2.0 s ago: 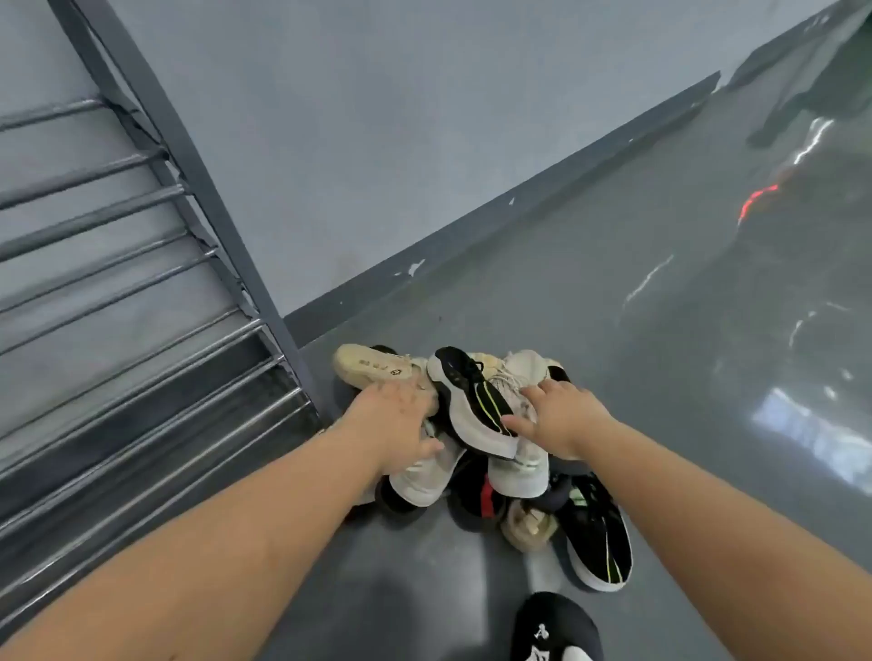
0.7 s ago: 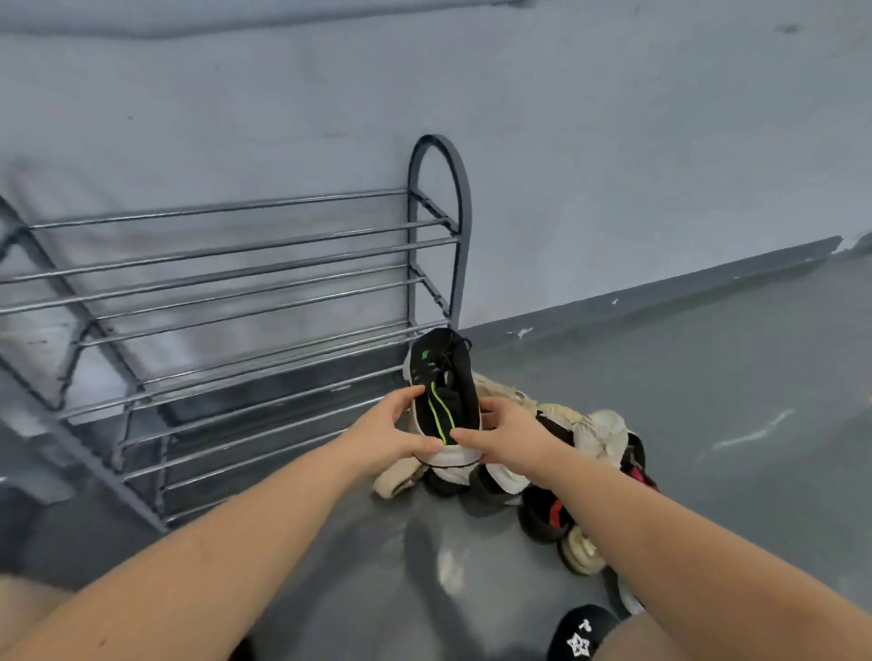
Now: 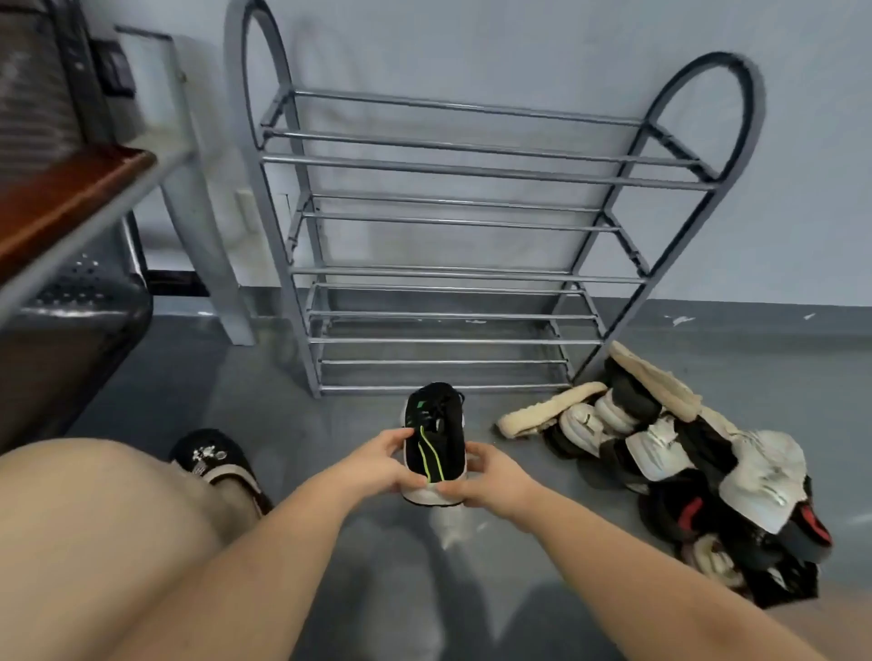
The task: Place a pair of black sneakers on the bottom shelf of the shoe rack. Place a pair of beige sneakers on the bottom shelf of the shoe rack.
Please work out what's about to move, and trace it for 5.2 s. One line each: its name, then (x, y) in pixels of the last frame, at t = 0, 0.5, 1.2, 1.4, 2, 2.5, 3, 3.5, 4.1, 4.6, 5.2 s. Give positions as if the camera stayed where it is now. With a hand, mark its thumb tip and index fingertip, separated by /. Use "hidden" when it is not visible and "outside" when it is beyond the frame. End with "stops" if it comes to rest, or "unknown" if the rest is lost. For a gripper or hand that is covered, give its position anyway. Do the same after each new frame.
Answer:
black sneaker with neon green stripes: (435, 442) (359, 457) (355, 446) stops
beige sneaker: (655, 382) (655, 382) (655, 382) (655, 382) (655, 382) (655, 382) (653, 378) (659, 394) (541, 425) (437, 479) (406, 472)
left hand: (424, 484)/(414, 432) (361, 499)/(343, 458) (398, 496)/(390, 448) (447, 503)/(442, 451) (628, 458)/(627, 408) (685, 412)/(677, 376) (685, 403)/(673, 386) (677, 416)/(664, 404) (558, 472)/(543, 456) (443, 521)/(430, 503) (408, 501)/(414, 493)
right hand: (435, 492)/(451, 452) (367, 509)/(372, 472) (420, 524)/(419, 459) (466, 527)/(463, 460) (687, 476)/(681, 410) (699, 415)/(717, 379) (688, 404)/(700, 392) (678, 420)/(686, 407) (563, 471)/(561, 433) (445, 519)/(447, 492) (414, 509)/(420, 478)

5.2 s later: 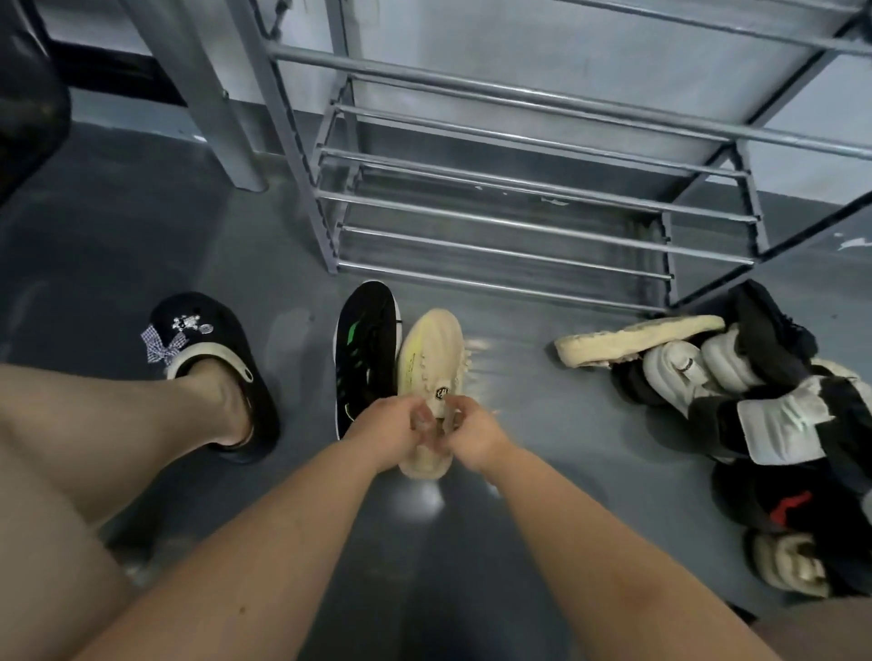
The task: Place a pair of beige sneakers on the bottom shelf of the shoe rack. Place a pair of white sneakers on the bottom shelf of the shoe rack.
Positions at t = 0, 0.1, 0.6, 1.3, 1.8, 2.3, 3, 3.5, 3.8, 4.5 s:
beige sneaker: (431, 386) (432, 386) (445, 338) stops
white sneaker with green heel tab: outside outside outside outside outside outside outside (587, 327) (521, 386) (512, 395)
left hand: (428, 431)/(437, 422) (421, 433)/(428, 407) (474, 459)/(480, 397) (820, 499)/(843, 426) outside outside (839, 455)/(829, 415) (539, 391)/(532, 347) (496, 436)/(506, 415) (497, 458)/(505, 429)
right hand: (433, 441)/(447, 400) (435, 460)/(451, 409) (515, 498)/(521, 418) outside outside outside outside (574, 384)/(575, 380) (518, 424)/(521, 420) (516, 444)/(523, 425)

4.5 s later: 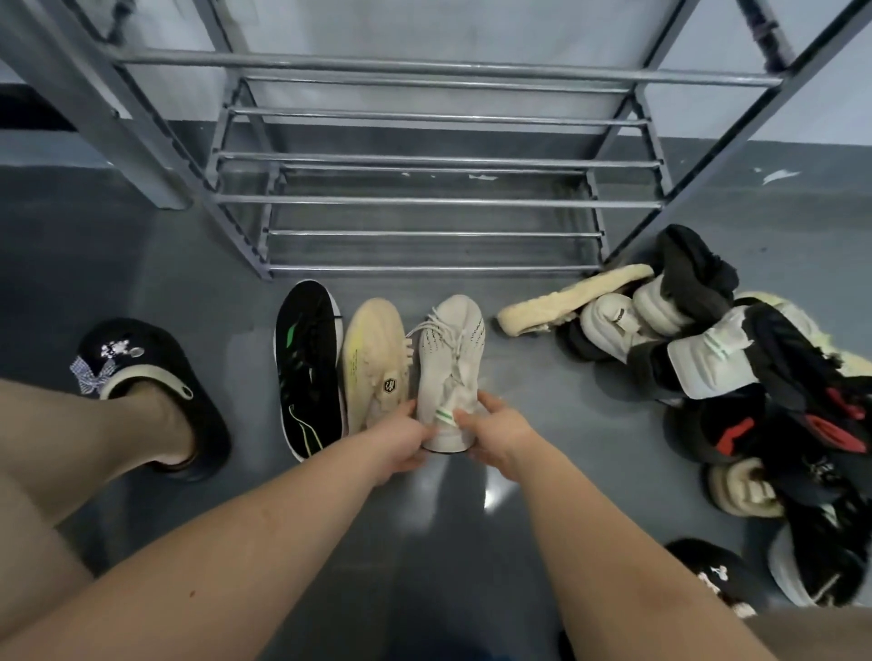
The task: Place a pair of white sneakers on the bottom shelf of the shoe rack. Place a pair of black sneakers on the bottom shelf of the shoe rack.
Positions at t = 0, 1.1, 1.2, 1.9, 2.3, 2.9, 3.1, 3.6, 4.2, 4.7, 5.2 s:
white sneaker with green heel tab: (450, 371) (465, 404) stops
black sneaker with orange marks: (696, 274) (696, 274) (696, 274) (696, 274) (696, 274) (689, 267) (679, 270) (635, 308) (506, 469) stops
left hand: (438, 434)/(445, 405) (603, 395)/(604, 317) (628, 381)/(629, 305) (694, 321)/(694, 280) (697, 305)/(701, 271) (697, 259)/(673, 258) (685, 271)/(649, 256) (621, 346)/(627, 327) (495, 536)/(494, 499) (448, 531)/(435, 453) (500, 453)/(517, 384)
right hand: (454, 417)/(465, 398) (687, 410)/(720, 334) (733, 390)/(761, 314) (724, 327)/(745, 309) (714, 305)/(731, 312) (693, 282)/(714, 283) (697, 280)/(722, 284) (655, 308)/(683, 323) (522, 506)/(530, 474) (533, 547)/(560, 475) (567, 478)/(587, 400)

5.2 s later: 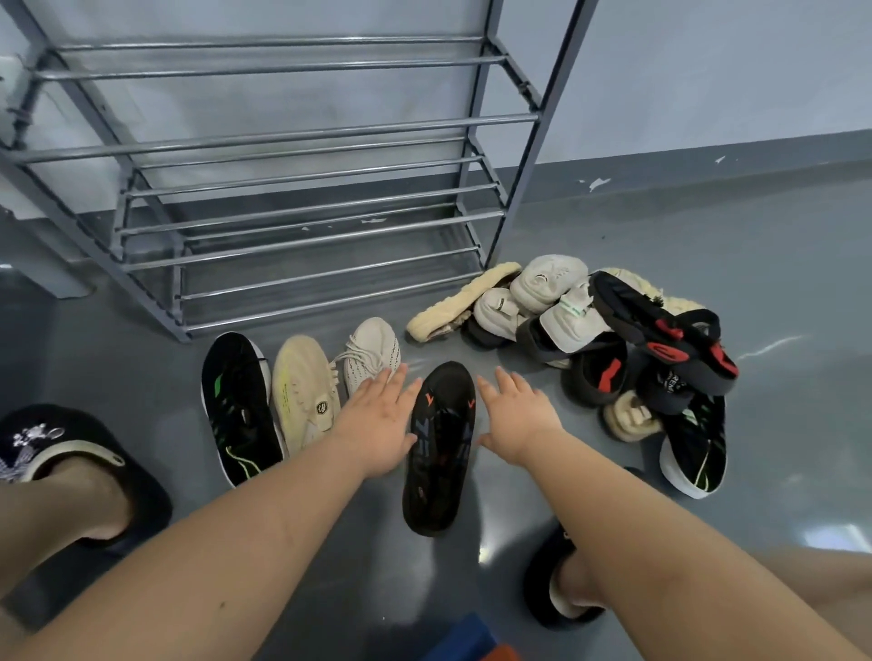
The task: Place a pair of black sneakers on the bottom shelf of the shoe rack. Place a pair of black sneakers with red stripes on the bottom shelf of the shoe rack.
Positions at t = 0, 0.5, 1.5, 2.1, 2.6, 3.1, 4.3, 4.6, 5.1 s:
black sneaker with red stripes: (662, 331) (662, 331) (659, 328) (651, 339) (649, 333) (533, 243) (503, 468) stops
left hand: (417, 423)/(419, 365) (533, 333)/(537, 277) (691, 390)/(667, 347) (702, 396)/(643, 337) (637, 373)/(651, 318) (501, 301)/(522, 220) (472, 514)/(472, 446) (470, 475)/(476, 412) (523, 354)/(535, 295)
right hand: (476, 430)/(479, 366) (645, 369)/(634, 314) (694, 375)/(733, 345) (686, 384)/(693, 390) (654, 370)/(658, 377) (538, 297)/(544, 304) (509, 503)/(531, 483) (515, 503)/(536, 438) (583, 367)/(578, 304)

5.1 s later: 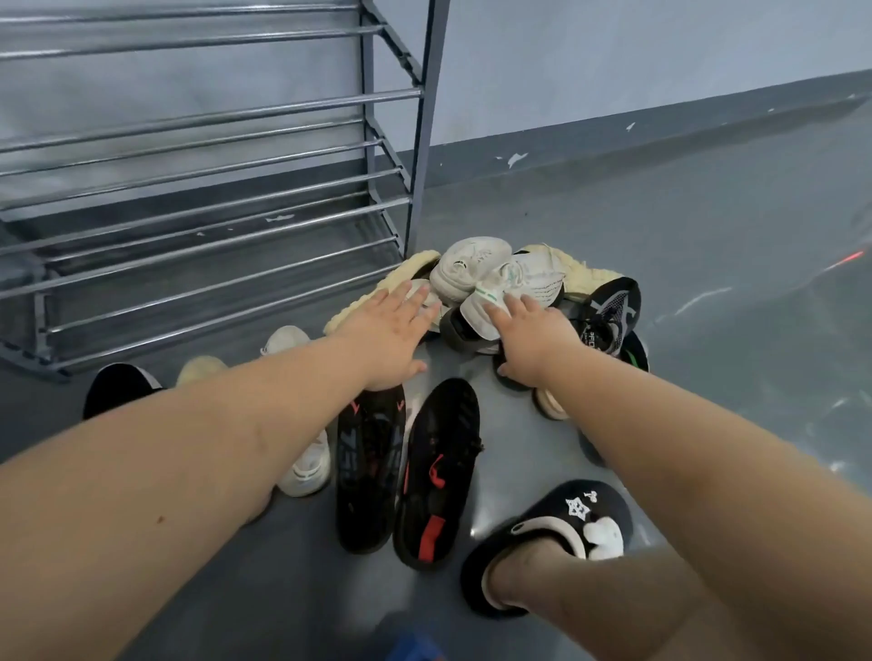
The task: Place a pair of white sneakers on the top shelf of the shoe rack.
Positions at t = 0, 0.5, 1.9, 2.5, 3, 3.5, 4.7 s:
white sneaker with green heel tab: (298, 416) (298, 416) (298, 416) (298, 416) (298, 416) (298, 416) (276, 391)
white sneaker with green heel tab: (514, 289) (514, 289) (353, 381) (320, 454) (347, 467) (354, 416) (367, 408)
left hand: (432, 354)/(440, 288) (475, 341)/(468, 290) (331, 404)/(310, 399) (311, 509)/(308, 500) (336, 527)/(336, 502) (342, 473)/(335, 446) (325, 437)/(297, 454)
right hand: (499, 358)/(489, 292) (516, 345)/(546, 300) (360, 403)/(362, 404) (337, 488)/(342, 481) (357, 504)/(366, 500) (357, 473)/(385, 441) (360, 465)/(379, 442)

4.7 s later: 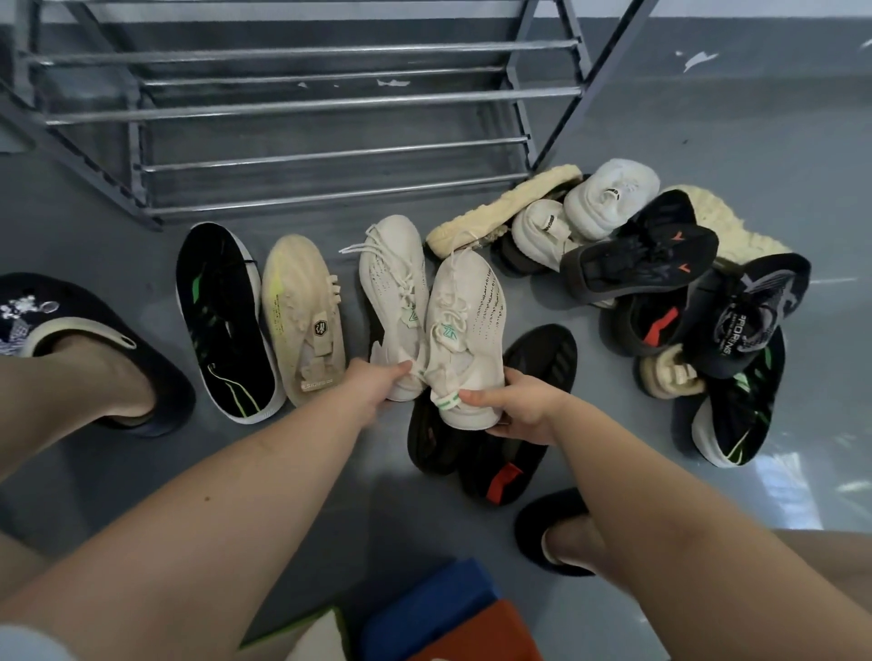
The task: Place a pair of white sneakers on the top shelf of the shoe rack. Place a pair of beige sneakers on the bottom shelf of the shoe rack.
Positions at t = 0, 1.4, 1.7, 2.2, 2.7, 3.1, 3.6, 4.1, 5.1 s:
white sneaker with green heel tab: (395, 305) (323, 79) outside hidden hidden outside outside outside hidden
white sneaker with green heel tab: (466, 338) (530, 50) hidden hidden hidden hidden hidden hidden hidden
left hand: (416, 357)/(377, 361) (271, 116)/(315, 146) unknown
right hand: (456, 399)/(469, 375) (525, 152)/(519, 146) unknown

